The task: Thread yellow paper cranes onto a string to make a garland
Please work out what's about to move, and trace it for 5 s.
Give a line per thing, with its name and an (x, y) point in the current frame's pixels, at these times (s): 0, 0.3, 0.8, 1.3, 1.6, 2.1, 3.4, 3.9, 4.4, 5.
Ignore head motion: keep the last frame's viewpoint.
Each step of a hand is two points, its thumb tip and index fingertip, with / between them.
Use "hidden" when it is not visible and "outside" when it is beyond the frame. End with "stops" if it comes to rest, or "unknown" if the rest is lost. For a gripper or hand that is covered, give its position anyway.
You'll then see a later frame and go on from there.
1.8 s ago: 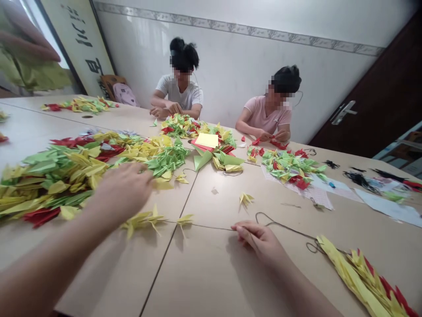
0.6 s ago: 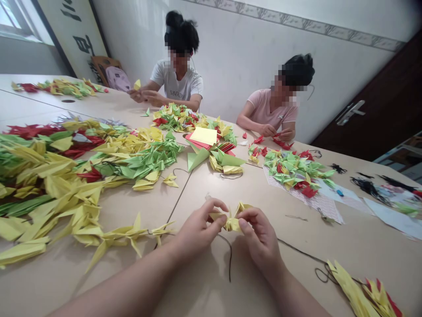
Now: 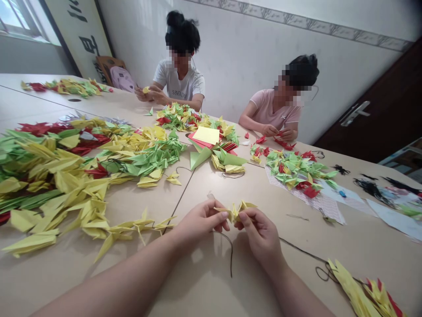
yellow paper crane: (233, 214) (229, 212) (239, 205) (231, 208) (226, 197) (232, 207) stops
thin metal needle: (297, 217) (297, 217) (297, 217) (297, 217) (297, 217) (295, 214) (237, 227) stops
left hand: (234, 213)/(228, 217) (232, 210)/(225, 216) (235, 221)/(227, 198) (237, 217)/(231, 216) (229, 206)/(223, 212) (230, 213)/(226, 219) stops
right hand: (241, 215)/(238, 220) (238, 217)/(236, 217) (238, 215)/(237, 213) (235, 218)/(234, 219) (243, 210)/(241, 212) (303, 218)/(299, 217) (244, 233)/(243, 234) stops

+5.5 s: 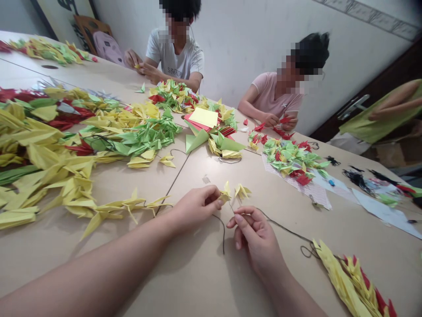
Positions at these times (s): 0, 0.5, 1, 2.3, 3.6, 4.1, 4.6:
yellow paper crane: (225, 194) (225, 194) (226, 194) (229, 196) (232, 204) (236, 210) (239, 202)
thin metal needle: (232, 210) (232, 210) (233, 211) (231, 213) (250, 202) stops
left hand: (224, 201)/(220, 207) (224, 202)/(220, 209) (224, 202)/(220, 208) (223, 204)/(221, 208) (228, 208)/(227, 213) (231, 212)/(229, 218) (227, 207)/(227, 210)
right hand: (236, 213)/(236, 214) (235, 214)/(230, 208) (236, 214)/(230, 209) (235, 216)/(229, 211) (254, 209)/(252, 205) stops

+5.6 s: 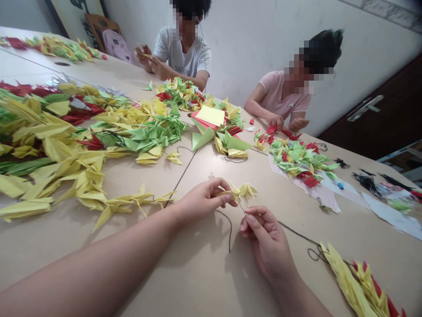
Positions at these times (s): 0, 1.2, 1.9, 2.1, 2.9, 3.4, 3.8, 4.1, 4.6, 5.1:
yellow paper crane: (238, 193) (244, 202) (238, 191) (239, 193) (238, 194) (242, 197) (247, 200) (245, 204) (242, 208) (241, 209)
left hand: (235, 196)/(231, 197) (236, 211)/(236, 213) (230, 201)/(232, 203) (231, 202)/(233, 206) (229, 202)/(232, 206) (228, 203)/(232, 209) (230, 202)/(240, 205) (232, 206)/(240, 208) stops
right hand: (249, 215)/(247, 214) (251, 213)/(252, 211) (251, 213)/(253, 212) (251, 213)/(252, 212) (252, 210)/(254, 210) (251, 212)/(251, 209) (255, 211)/(255, 207) (253, 211)/(253, 209) (246, 214)/(242, 211) (245, 215)/(241, 215)

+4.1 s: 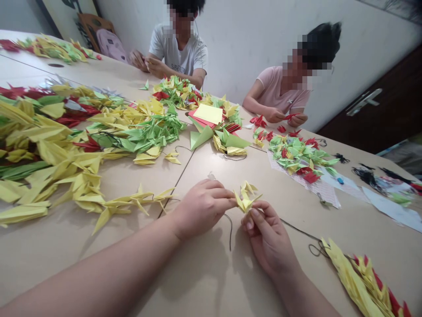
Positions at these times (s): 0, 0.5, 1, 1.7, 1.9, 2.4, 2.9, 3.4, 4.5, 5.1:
yellow paper crane: (245, 202) (242, 206) (241, 206) (238, 208) (234, 198) (230, 194) (231, 195) stops
thin metal needle: (249, 210) hidden hidden hidden (240, 215) (243, 204) (243, 205) (241, 206) stops
left hand: (231, 204)/(240, 206) (234, 202)/(240, 202) (234, 202)/(240, 203) (238, 206)/(236, 210) (233, 195)/(230, 200) (230, 189)/(226, 196) (230, 187)/(227, 198) (231, 192)/(229, 200) stops
right hand: (253, 208)/(253, 206) (245, 211)/(242, 209) (245, 213)/(241, 213) (242, 217)/(245, 207) (242, 216)/(244, 206) (249, 210)/(244, 215) (247, 211)/(243, 217) (245, 211)/(241, 217) stops

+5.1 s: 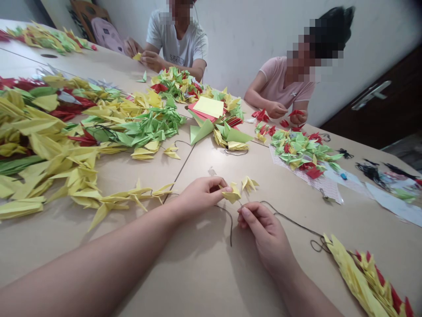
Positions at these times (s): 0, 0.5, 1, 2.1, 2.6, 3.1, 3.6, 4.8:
yellow paper crane: (231, 194) (232, 194) (233, 194) (235, 200) (237, 198) (237, 200) (237, 200) (240, 205)
thin metal needle: (240, 204) (240, 204) (241, 204) (240, 208) (227, 185) (233, 197) (232, 194) (233, 189)
left hand: (232, 190)/(228, 197) (232, 190)/(228, 198) (232, 190)/(228, 198) (236, 195)/(227, 203) (236, 196)/(231, 201) (237, 198)/(232, 203) (237, 197)/(232, 203) (242, 203)/(236, 206)
right hand: (243, 209)/(240, 216) (243, 209)/(240, 216) (243, 209)/(240, 216) (243, 209)/(240, 216) (243, 209)/(241, 215) (245, 208)/(242, 216) (244, 209)/(241, 217) (249, 208)/(246, 204)

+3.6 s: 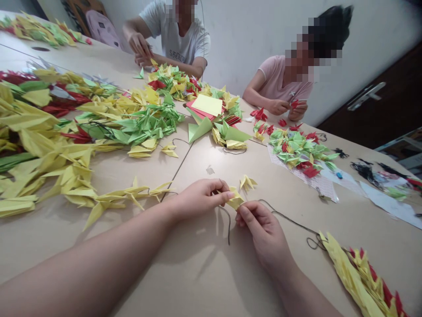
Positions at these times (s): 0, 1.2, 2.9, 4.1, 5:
yellow paper crane: (235, 199) (238, 204) (287, 227) (240, 227) (278, 202)
thin metal needle: (231, 193) (231, 188) hidden hidden (241, 201)
dark string with threaded yellow cranes: (121, 195) (121, 195) (232, 218) (118, 201) (120, 198)
left hand: (235, 195)/(230, 202) (241, 202)/(235, 204) (229, 203)/(227, 205) (238, 210)/(241, 201) (241, 206)/(236, 209)
right hand: (242, 208)/(239, 216) (247, 207)/(244, 202) (287, 229)/(290, 233) (239, 222)/(242, 224) (276, 197)/(274, 196)

